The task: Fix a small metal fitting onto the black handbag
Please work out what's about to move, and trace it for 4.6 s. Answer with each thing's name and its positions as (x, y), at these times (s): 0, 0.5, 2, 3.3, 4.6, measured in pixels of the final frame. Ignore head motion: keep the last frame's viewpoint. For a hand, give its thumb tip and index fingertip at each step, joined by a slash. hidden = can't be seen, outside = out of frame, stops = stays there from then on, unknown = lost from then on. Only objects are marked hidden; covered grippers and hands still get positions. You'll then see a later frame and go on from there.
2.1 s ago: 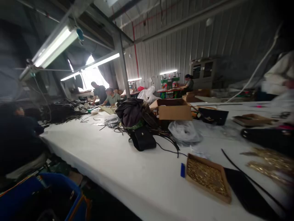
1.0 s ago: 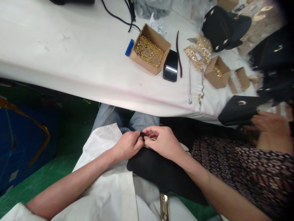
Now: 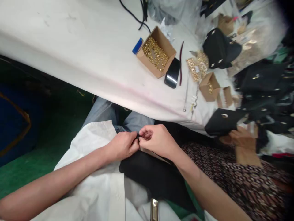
left hand: (138, 141)/(134, 144) (136, 141)/(131, 144) (135, 141)/(130, 144) (135, 141)/(131, 146) (137, 136)/(140, 138)
right hand: (142, 140)/(140, 139) (139, 140)/(136, 132) (137, 140)/(133, 132) (138, 142)/(131, 133) (143, 142)/(146, 133)

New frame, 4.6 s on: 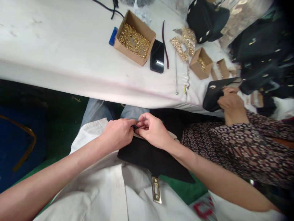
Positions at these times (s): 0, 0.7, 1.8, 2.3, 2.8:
black handbag with gold clasp: (152, 155) (153, 153) (162, 150) stops
right hand: (137, 132)/(139, 122) (140, 127)/(138, 127) (142, 132)/(143, 128) unknown

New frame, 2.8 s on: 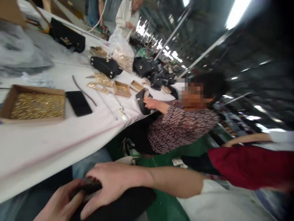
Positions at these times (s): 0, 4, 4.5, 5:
right hand: outside/(95, 191) (44, 103)/(40, 102) unknown

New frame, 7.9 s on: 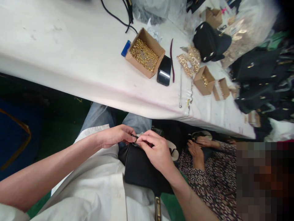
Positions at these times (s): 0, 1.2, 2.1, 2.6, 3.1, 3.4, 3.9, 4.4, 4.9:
black handbag with gold clasp: (146, 167) (146, 168) (148, 171) (147, 171) (146, 171) (149, 173) (152, 175) (150, 172) (152, 174)
small gold metal fitting: (137, 139) hidden (140, 141) (140, 141) (141, 142) (142, 142) (143, 143) (142, 142) hidden
left hand: (138, 141)/(136, 142) (139, 142)/(136, 142) (141, 143)/(139, 143) (140, 142)/(138, 143) (140, 143)/(137, 144) (142, 144)/(139, 146) stops
right hand: (139, 140)/(137, 143) (139, 142)/(140, 137) (144, 143)/(141, 145) (144, 142)/(141, 146) (142, 144)/(143, 140) (143, 146)/(142, 141) (146, 145)/(144, 148) (145, 145)/(144, 147) (145, 147)/(145, 143)

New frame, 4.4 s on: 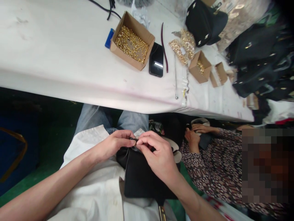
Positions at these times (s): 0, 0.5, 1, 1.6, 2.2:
black handbag with gold clasp: (146, 173) (149, 175) (155, 182) (157, 182) (159, 182)
left hand: (136, 144)/(134, 146) (138, 144)/(135, 147) (146, 144)/(144, 150) (144, 143)/(139, 151) (142, 149)/(144, 132)
right hand: (140, 144)/(138, 147) (140, 146)/(140, 141) (142, 147)/(142, 142) (145, 147)/(143, 144) (146, 146)/(145, 139)

